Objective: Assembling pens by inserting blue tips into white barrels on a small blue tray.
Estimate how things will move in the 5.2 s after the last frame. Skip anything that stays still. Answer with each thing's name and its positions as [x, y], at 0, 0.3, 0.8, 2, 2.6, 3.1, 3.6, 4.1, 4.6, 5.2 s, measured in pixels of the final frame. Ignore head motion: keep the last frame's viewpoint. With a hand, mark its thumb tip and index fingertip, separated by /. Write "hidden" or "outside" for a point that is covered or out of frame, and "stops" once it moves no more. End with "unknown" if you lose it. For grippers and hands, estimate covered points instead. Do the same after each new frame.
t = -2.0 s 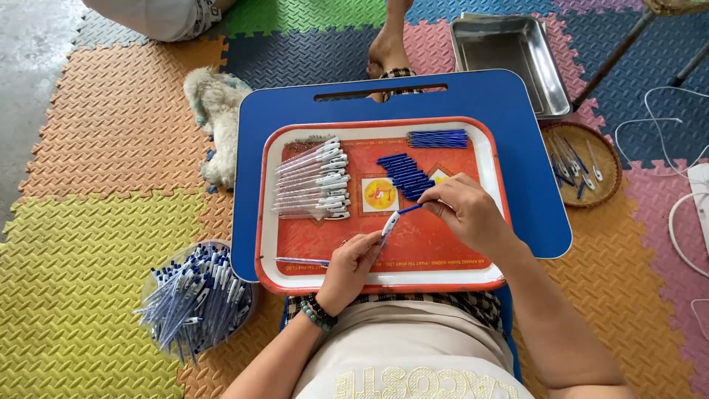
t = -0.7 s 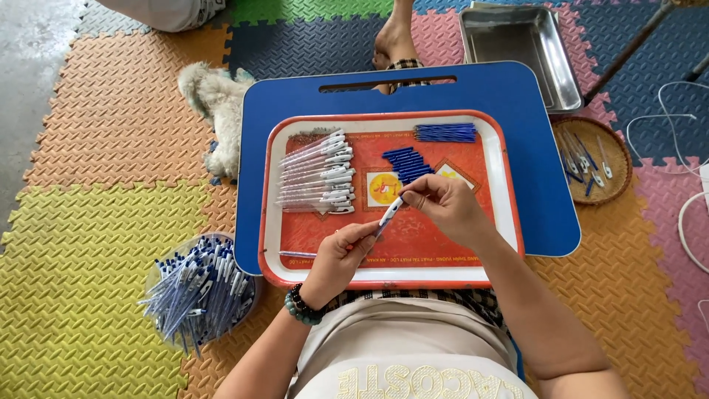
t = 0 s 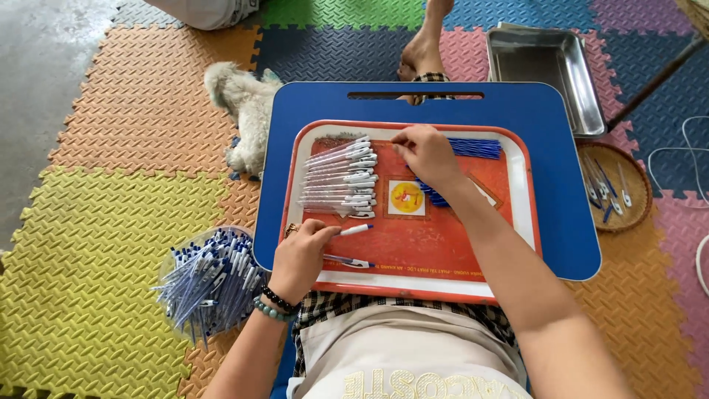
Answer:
white and clear pen barrel: hidden [339, 215] [336, 214] [409, 236] [405, 238] [403, 236] [404, 236] [406, 236] [409, 237] [418, 245]
thin blue ink refill: hidden hidden hidden hidden hidden [466, 159] [466, 163] [470, 169] [450, 201] [450, 197]
left hand: [324, 240]/[339, 231] [330, 215]/[339, 210] [334, 205]/[338, 200] [404, 243]/[408, 228] [405, 243]/[409, 229] [401, 243]/[405, 224] [402, 243]/[405, 224] [406, 246]/[404, 221] [408, 248]/[411, 225] [414, 255]/[422, 231]
right hand: [392, 144]/[391, 141] [376, 145]/[379, 144] [383, 149]/[382, 141] [421, 203]/[424, 196] [474, 154]/[469, 152] [484, 156]/[487, 155] [484, 168]/[487, 163] [485, 177]/[490, 176] [475, 190]/[471, 190] [453, 194]/[466, 166]

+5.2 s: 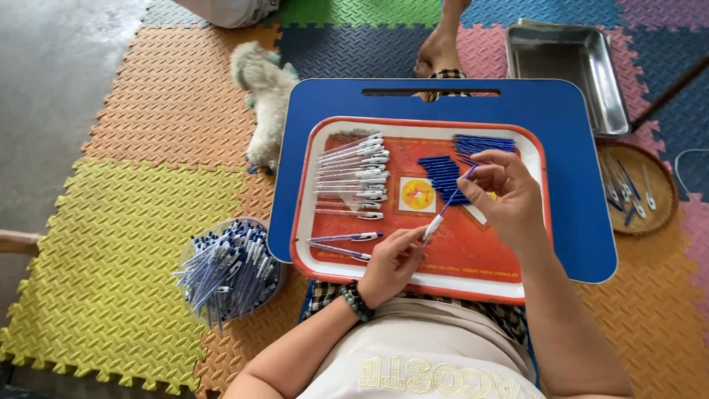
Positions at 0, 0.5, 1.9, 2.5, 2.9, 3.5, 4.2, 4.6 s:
white and clear pen barrel: [424, 238] [417, 232] [429, 238] [430, 236] [429, 235] [430, 236] [337, 235] [331, 235]
short blue pen tip: hidden [461, 199] [458, 211] [450, 210] [445, 211] [443, 212] [368, 230] [369, 231]
thin blue ink refill: [456, 191] [415, 237] hidden hidden hidden hidden hidden hidden
left hand: [421, 248]/[429, 225] [415, 242]/[418, 218] [420, 248]/[428, 226] [418, 247]/[428, 226] [417, 246]/[425, 226] [416, 247]/[425, 227] [325, 235]/[339, 227] [344, 209]/[347, 204]
right hand: [460, 188]/[473, 159] [474, 202]/[476, 193] [464, 203]/[460, 199] [452, 205]/[447, 201] [444, 207]/[442, 209] [442, 208]/[436, 212] [401, 155]/[408, 152] [439, 185]/[434, 175]

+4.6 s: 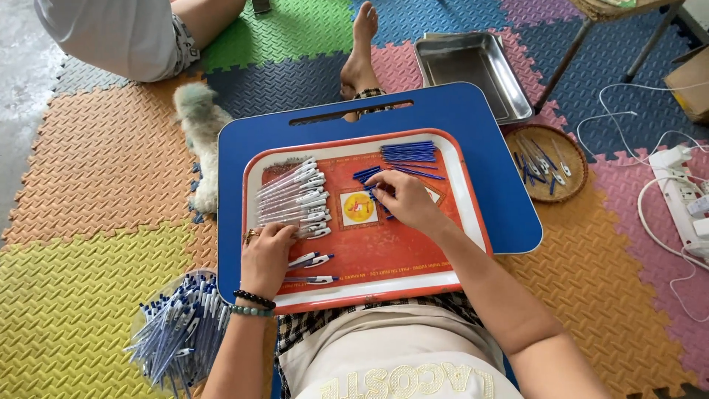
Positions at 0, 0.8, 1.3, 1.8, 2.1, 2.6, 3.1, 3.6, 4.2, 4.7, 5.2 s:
white and clear pen barrel: [299, 236] [364, 234] [362, 237] [362, 241] [363, 239] [362, 238] [364, 239] [375, 248] [363, 239] [366, 243] [368, 244]
short blue pen tip: hidden hidden [399, 213] [399, 213] [399, 213] [399, 213] [399, 213] [399, 213] [398, 208] [389, 211] [382, 211]
thin blue ink refill: [419, 173] [419, 173] [419, 173] [414, 174] [417, 176] [404, 192] [401, 204] [399, 202] [364, 246] hidden hidden
left hand: [294, 238]/[296, 231] [366, 247]/[365, 237] [362, 248]/[366, 239] [359, 253]/[361, 231] [360, 254]/[362, 231] [358, 255]/[362, 232] [359, 256]/[365, 234] [368, 262]/[377, 240] [359, 255]/[363, 232] [361, 259]/[367, 235] [362, 260]/[369, 237]
right hand: [374, 195]/[367, 186] [372, 205]/[377, 194] [392, 196]/[390, 192] [432, 182]/[434, 179] [434, 185]/[437, 180] [428, 186]/[424, 191] [425, 194]/[421, 197] [403, 181]/[413, 163] [407, 208]/[407, 205] [403, 206]/[400, 204] [383, 201]/[384, 195]

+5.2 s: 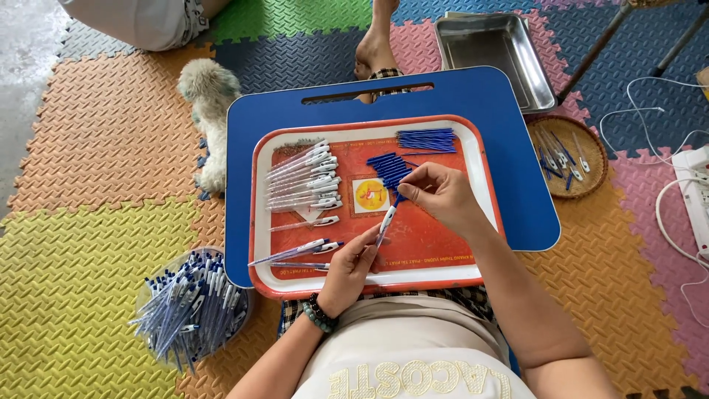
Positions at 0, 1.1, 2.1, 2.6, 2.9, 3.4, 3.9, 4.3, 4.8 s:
white and clear pen barrel: [381, 233] [380, 230] [303, 240] stops
white and clear pen barrel: [305, 224] [305, 224] [305, 224] [317, 215] [375, 224] [381, 233] stops
short blue pen tip: [398, 199] [393, 203] [335, 231] [340, 234] stops
thin blue ink refill: hidden [431, 170] [431, 170] [431, 170] [431, 170] [431, 170] [427, 170] [414, 190] [415, 195]
left hand: [372, 248]/[380, 225] [371, 249]/[379, 226] [290, 247]/[308, 235] [302, 225]/[313, 213] [369, 241]/[376, 228] [374, 248]/[381, 233] stops
right hand: [399, 189]/[400, 183] [392, 200]/[388, 203] [351, 153]/[355, 150] [402, 190]/[402, 179] [400, 188]/[402, 180] [395, 201]/[394, 195] [448, 177]/[448, 175] [440, 185]/[438, 186] [444, 183]/[441, 183]

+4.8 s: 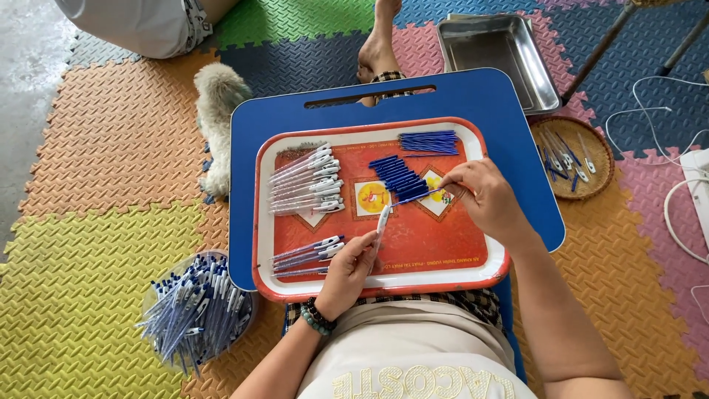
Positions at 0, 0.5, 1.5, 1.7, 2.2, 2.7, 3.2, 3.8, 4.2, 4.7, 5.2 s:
white and clear pen barrel: [378, 234] [382, 236] [378, 233] [379, 234] [382, 237] [380, 234] [382, 234] [343, 226] [301, 229] stops
short blue pen tip: hidden hidden [400, 201] [402, 200] [397, 201] [392, 200] [392, 205] [362, 199] [334, 218] stops
thin blue ink refill: [417, 197] [397, 204] [377, 238] hidden hidden hidden hidden hidden hidden hidden hidden
left hand: [372, 251]/[380, 232] [373, 253]/[381, 234] [371, 251]/[378, 233] [371, 252]/[377, 233] [372, 254]/[381, 235] [372, 254]/[378, 234] [373, 256]/[378, 235] [333, 245]/[344, 224] [289, 239]/[303, 226] [295, 207]/[298, 199] [287, 206]/[294, 198]
right hand: [445, 185]/[443, 185] [401, 194]/[398, 189] [413, 198]/[412, 196] [413, 194]/[410, 193] [398, 193]/[400, 181] [395, 197]/[390, 189] [391, 203]/[388, 203] [372, 162]/[371, 156] [318, 139]/[316, 138] [326, 146]/[328, 145] [336, 138]/[334, 133]

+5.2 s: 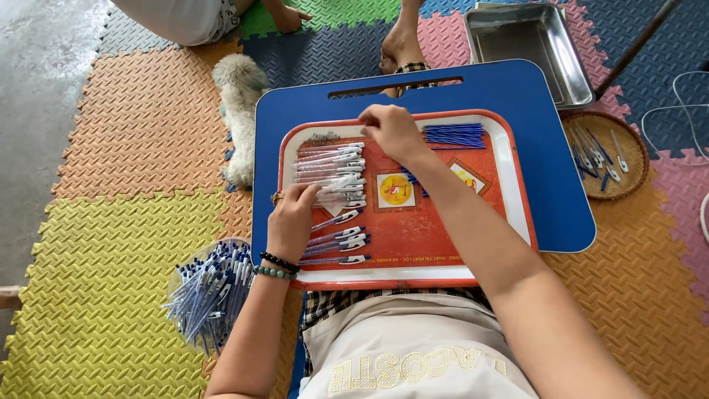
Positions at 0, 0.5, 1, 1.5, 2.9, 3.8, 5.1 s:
white and clear pen barrel: [330, 196] [397, 206] [408, 218] [411, 223] [404, 223] [413, 233] [405, 229]
thin blue ink refill: [456, 149] [456, 149] [456, 149] [456, 149] [450, 152] [448, 180] [405, 234]
left hand: [311, 198]/[317, 189] [387, 225]/[392, 211] [397, 235]/[403, 222] [400, 238]/[407, 226] [402, 241]/[408, 229] stops
right hand: [361, 130]/[359, 124] [418, 175]/[417, 174] [424, 187]/[422, 188] [429, 192]/[423, 178] [459, 151]/[462, 147] [453, 172]/[443, 171] [445, 200]/[448, 196]

